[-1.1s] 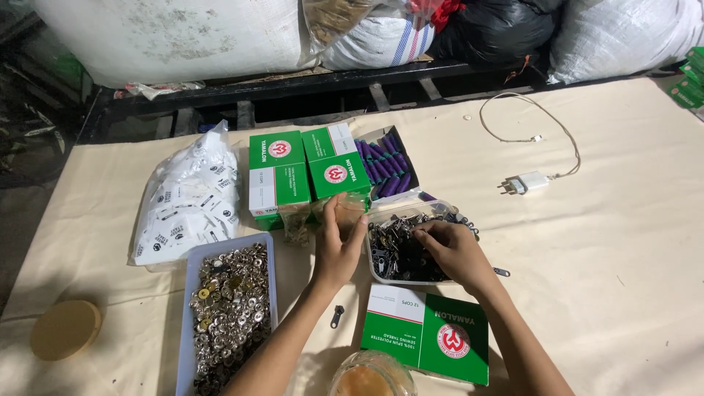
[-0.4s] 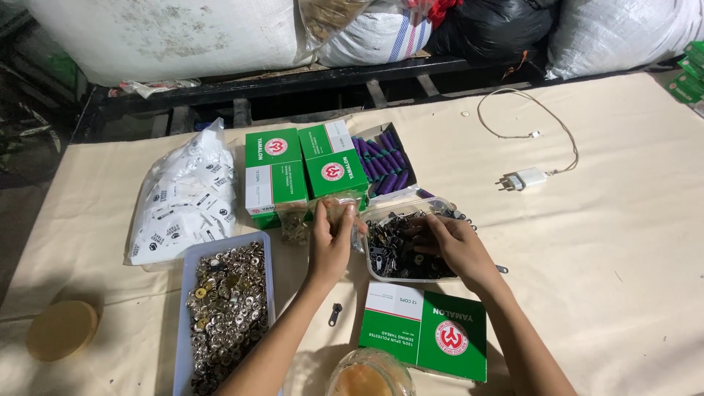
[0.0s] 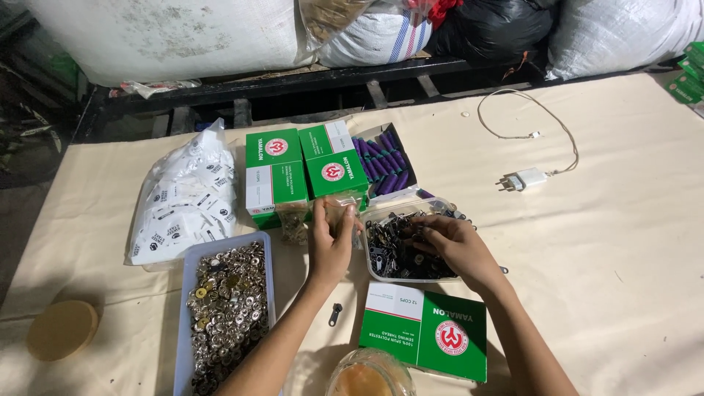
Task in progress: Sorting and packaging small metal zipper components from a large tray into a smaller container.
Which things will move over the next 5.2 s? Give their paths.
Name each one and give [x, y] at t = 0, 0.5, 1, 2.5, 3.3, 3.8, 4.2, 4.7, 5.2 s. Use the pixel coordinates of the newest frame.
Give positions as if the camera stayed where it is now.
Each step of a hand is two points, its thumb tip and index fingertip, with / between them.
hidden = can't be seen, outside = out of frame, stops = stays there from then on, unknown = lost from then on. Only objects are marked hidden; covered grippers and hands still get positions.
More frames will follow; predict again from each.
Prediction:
small clear plastic bag: [342, 217] [343, 216] [347, 217] [373, 231] [337, 211] [345, 217] [338, 218] [338, 218] [348, 225]
small metal zipper part: hidden hidden [406, 239] [418, 229] hidden hidden hidden hidden hidden
left hand: [350, 208]/[343, 205] [354, 210]/[348, 206] [359, 213]/[354, 207] [388, 238]/[379, 224] [341, 212]/[342, 206] [362, 213]/[356, 221] [346, 204]/[341, 209] [347, 206]/[342, 207] [372, 219]/[371, 219]
right hand: [423, 232]/[409, 220] [404, 265]/[405, 246] [413, 243]/[406, 237] [416, 233]/[420, 218] [412, 239]/[413, 229] [414, 250]/[408, 238] [418, 229]/[420, 212] [424, 224]/[421, 213] [407, 255]/[399, 240]

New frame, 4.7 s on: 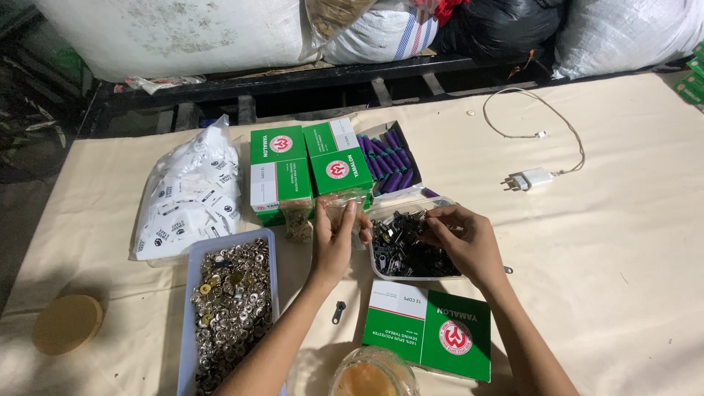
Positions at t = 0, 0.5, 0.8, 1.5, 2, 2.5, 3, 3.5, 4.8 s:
small clear plastic bag: [342, 216] [353, 223] [369, 233] [366, 229] [358, 224] [358, 224] [358, 225] [361, 226] [354, 223]
left hand: [352, 204]/[347, 205] [377, 217]/[376, 218] [388, 231]/[382, 226] [384, 228]/[373, 221] [375, 224]/[360, 218] [375, 228]/[359, 219] [375, 229]/[360, 220] [374, 229]/[361, 221] [371, 221]/[360, 213]
right hand: [429, 223]/[426, 212] [411, 253]/[404, 239] [410, 235]/[408, 225] [416, 233]/[412, 221] [398, 259]/[387, 259] [413, 241]/[421, 213] [404, 274]/[401, 219] [406, 252]/[410, 222] [423, 224]/[416, 211]

